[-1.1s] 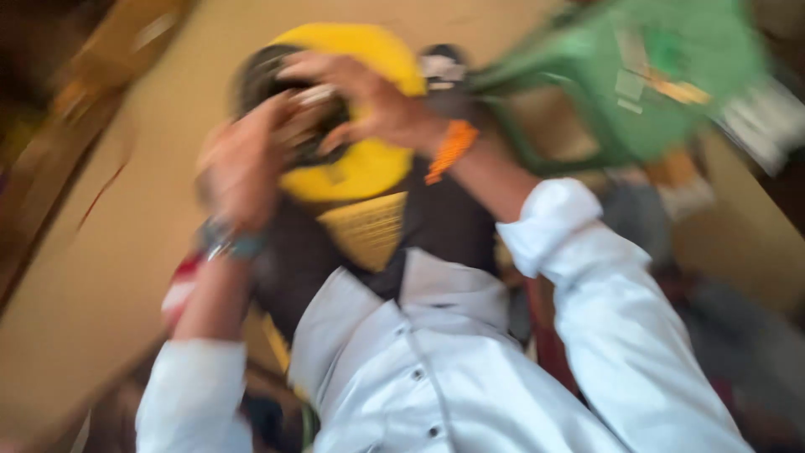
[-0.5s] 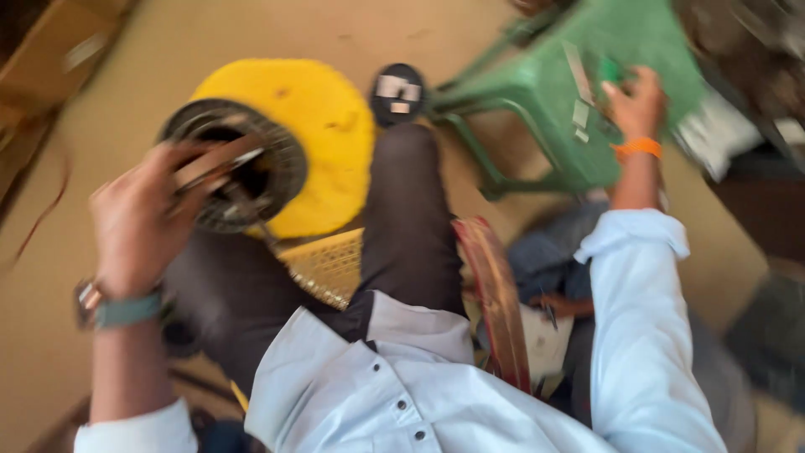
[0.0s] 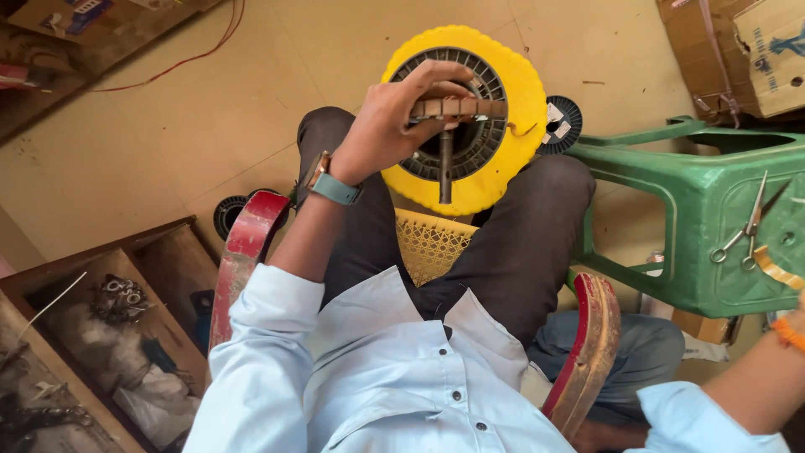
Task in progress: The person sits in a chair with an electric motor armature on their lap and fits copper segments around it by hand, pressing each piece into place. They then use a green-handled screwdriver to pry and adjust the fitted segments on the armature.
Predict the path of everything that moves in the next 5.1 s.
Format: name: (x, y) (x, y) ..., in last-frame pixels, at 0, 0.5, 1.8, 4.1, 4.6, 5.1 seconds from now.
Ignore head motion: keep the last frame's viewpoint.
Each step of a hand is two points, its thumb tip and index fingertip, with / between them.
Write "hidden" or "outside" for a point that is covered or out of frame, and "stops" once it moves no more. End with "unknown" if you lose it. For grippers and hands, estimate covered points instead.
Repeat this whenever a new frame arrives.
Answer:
motor armature with shaft: (453, 111) (484, 98) (504, 128) (453, 124) (398, 128) (414, 109)
green-handled screwdriver: (682, 188) (532, 114) (546, 144) hidden hidden hidden
left hand: (449, 125)/(465, 74) (489, 117)/(495, 84) (523, 151)/(524, 113) (441, 152)/(455, 103) (369, 155)/(387, 121) (388, 132)/(403, 106)
right hand: (769, 220)/outside (529, 113)/(581, 84) (540, 160)/(568, 129) unknown

